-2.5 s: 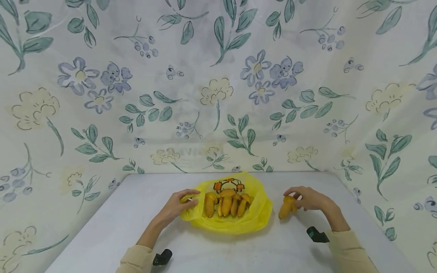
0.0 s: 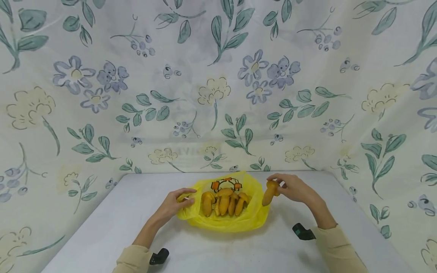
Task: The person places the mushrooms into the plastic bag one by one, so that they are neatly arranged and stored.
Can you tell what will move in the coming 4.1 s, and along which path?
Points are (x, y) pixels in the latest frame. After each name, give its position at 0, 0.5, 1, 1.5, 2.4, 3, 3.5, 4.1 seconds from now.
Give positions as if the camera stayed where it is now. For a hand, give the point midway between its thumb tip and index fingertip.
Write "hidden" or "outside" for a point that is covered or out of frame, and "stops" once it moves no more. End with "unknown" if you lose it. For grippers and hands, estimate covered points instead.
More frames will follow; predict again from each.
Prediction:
orange-brown mushroom: (270, 192) (262, 191) (256, 191) (249, 195) (241, 192) (238, 192) stops
right hand: (261, 184) (253, 182) (246, 183) (238, 186) (232, 183) (229, 183) stops

